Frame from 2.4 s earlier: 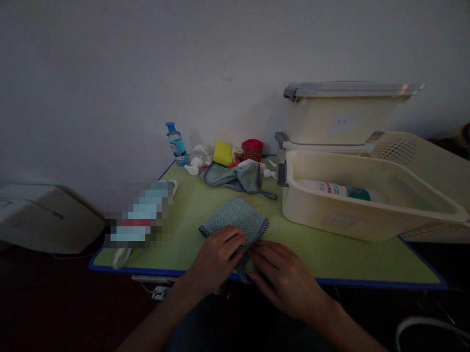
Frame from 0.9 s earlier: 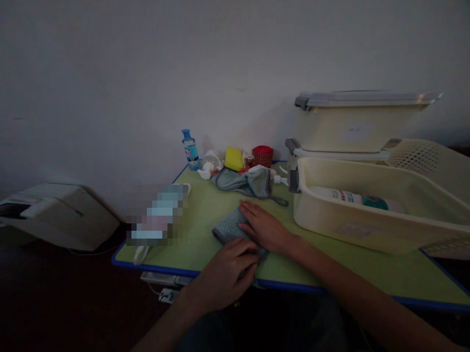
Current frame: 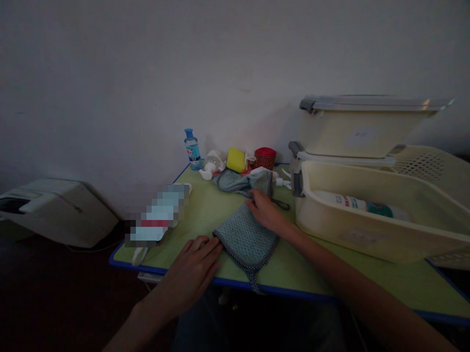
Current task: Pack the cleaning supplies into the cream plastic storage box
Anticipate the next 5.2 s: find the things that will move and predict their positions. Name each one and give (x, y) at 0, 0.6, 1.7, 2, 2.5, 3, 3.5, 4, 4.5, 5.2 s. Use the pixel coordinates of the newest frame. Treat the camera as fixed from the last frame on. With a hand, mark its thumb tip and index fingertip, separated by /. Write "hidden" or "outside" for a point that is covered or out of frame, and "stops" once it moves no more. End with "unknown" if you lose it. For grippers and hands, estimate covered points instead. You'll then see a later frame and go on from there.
blue-green mesh cleaning cloth: (247, 238) (245, 236) (245, 237) (244, 237) (249, 237) (248, 238) (250, 240) (249, 234) (246, 229) (251, 225)
left hand: (217, 261)/(227, 246) (219, 260)/(228, 246) (228, 254)/(228, 249) (214, 259)/(228, 244) (255, 229)/(248, 206) (261, 243)/(247, 210) (261, 254)/(254, 218) (267, 241)/(259, 216) (275, 235)/(272, 217) (258, 225)/(258, 213)
right hand: (248, 201)/(245, 197) (245, 196)/(245, 192) (243, 200)/(242, 192) (244, 202)/(242, 196) (244, 202)/(242, 198) (244, 202)/(240, 203) (248, 198)/(244, 200) (264, 188)/(258, 186) (260, 190)/(253, 188) (269, 229)/(265, 235)

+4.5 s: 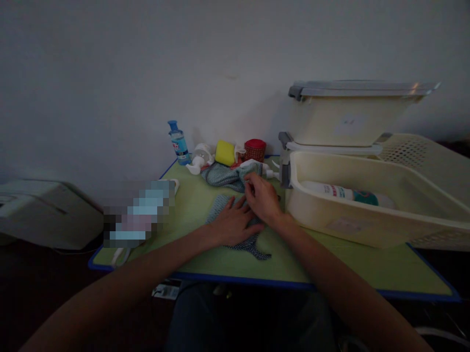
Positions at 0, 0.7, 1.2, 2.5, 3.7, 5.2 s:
left hand: (264, 228)/(261, 210) (246, 218)/(247, 207) (248, 251)/(248, 235) (241, 212)/(238, 214) (246, 218)/(243, 220) (249, 232)/(257, 224)
right hand: (248, 184)/(241, 181) (257, 223)/(253, 229) (269, 240)/(265, 249) (251, 233)/(255, 239) (250, 234)/(247, 232) (260, 231)/(260, 238)

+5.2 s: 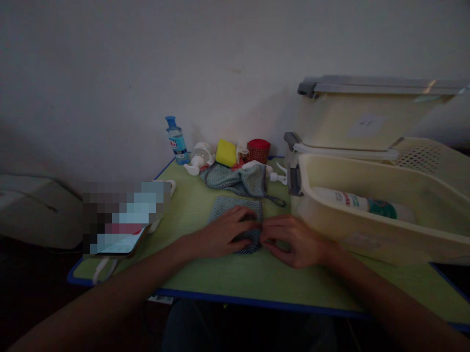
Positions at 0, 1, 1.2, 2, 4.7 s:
right hand: (265, 242)/(265, 251) (261, 249)/(269, 258) (262, 252)/(269, 259) (258, 249)/(259, 248) (259, 210)/(264, 190)

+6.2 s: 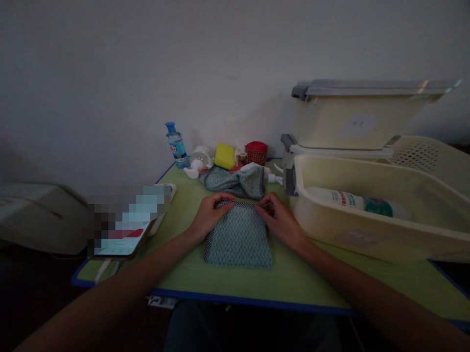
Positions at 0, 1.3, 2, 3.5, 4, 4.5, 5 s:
blue-green mesh cleaning cloth: (239, 234) (240, 240) (242, 253) (242, 239) (242, 241) (240, 240) (246, 240)
left hand: (234, 203)/(235, 199) (232, 243)/(245, 223) (230, 303)/(236, 238) (226, 231)/(218, 232) (222, 228)/(220, 217) (220, 229)/(223, 219) (233, 237)/(237, 224)
right hand: (257, 206)/(261, 207) (250, 252)/(240, 226) (252, 308)/(248, 237) (253, 230)/(262, 234) (254, 229)/(258, 233) (252, 228)/(256, 228) (255, 227)/(247, 217)

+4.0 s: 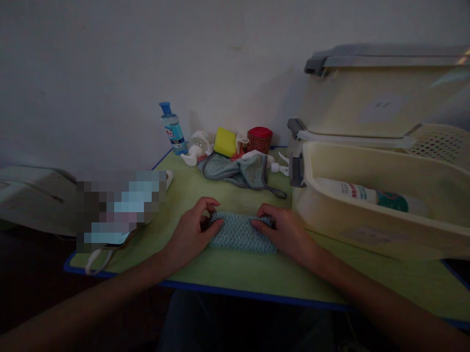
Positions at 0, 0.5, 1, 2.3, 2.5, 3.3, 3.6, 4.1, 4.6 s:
blue-green mesh cleaning cloth: (241, 233) (239, 232) (245, 233) (243, 229) (245, 235) (243, 222) (245, 219) (240, 219) (246, 218)
left hand: (220, 219)/(218, 207) (218, 219)/(221, 210) (232, 229)/(237, 215) (241, 245)/(239, 210) (241, 253)/(243, 211) (244, 236)/(248, 208) (245, 235)/(245, 202) (244, 231)/(244, 206) (230, 218)/(248, 218)
right hand: (254, 221)/(258, 225) (253, 219)/(256, 219) (256, 220)/(247, 209) (241, 248)/(245, 207) (238, 261)/(243, 204) (235, 240)/(239, 199) (237, 236)/(245, 199) (250, 224)/(238, 207) (269, 221)/(247, 220)

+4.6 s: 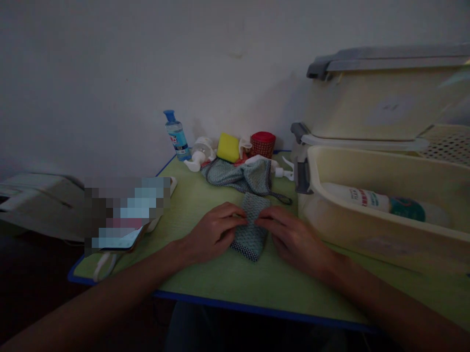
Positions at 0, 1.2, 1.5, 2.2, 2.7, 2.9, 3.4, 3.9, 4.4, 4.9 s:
blue-green mesh cleaning cloth: (250, 226) (251, 226) (252, 226) (252, 220) (253, 227) (254, 226) (254, 225) (256, 221) (249, 210) (250, 211)
left hand: (234, 226)/(252, 226) (244, 259)/(251, 223) (246, 261)/(252, 222) (238, 230)/(251, 224) (248, 227)/(244, 232) (252, 221)/(247, 225) (256, 216)/(246, 204) (262, 221)/(251, 201) (262, 223)/(255, 203) (262, 222)/(259, 203)
right hand: (274, 229)/(251, 228) (246, 262)/(252, 228) (251, 261)/(256, 226) (253, 242)/(255, 230) (258, 229)/(261, 231) (259, 222)/(263, 224) (257, 217)/(257, 216) (263, 215)/(258, 212) (270, 220)/(264, 213) (264, 218)/(267, 214)

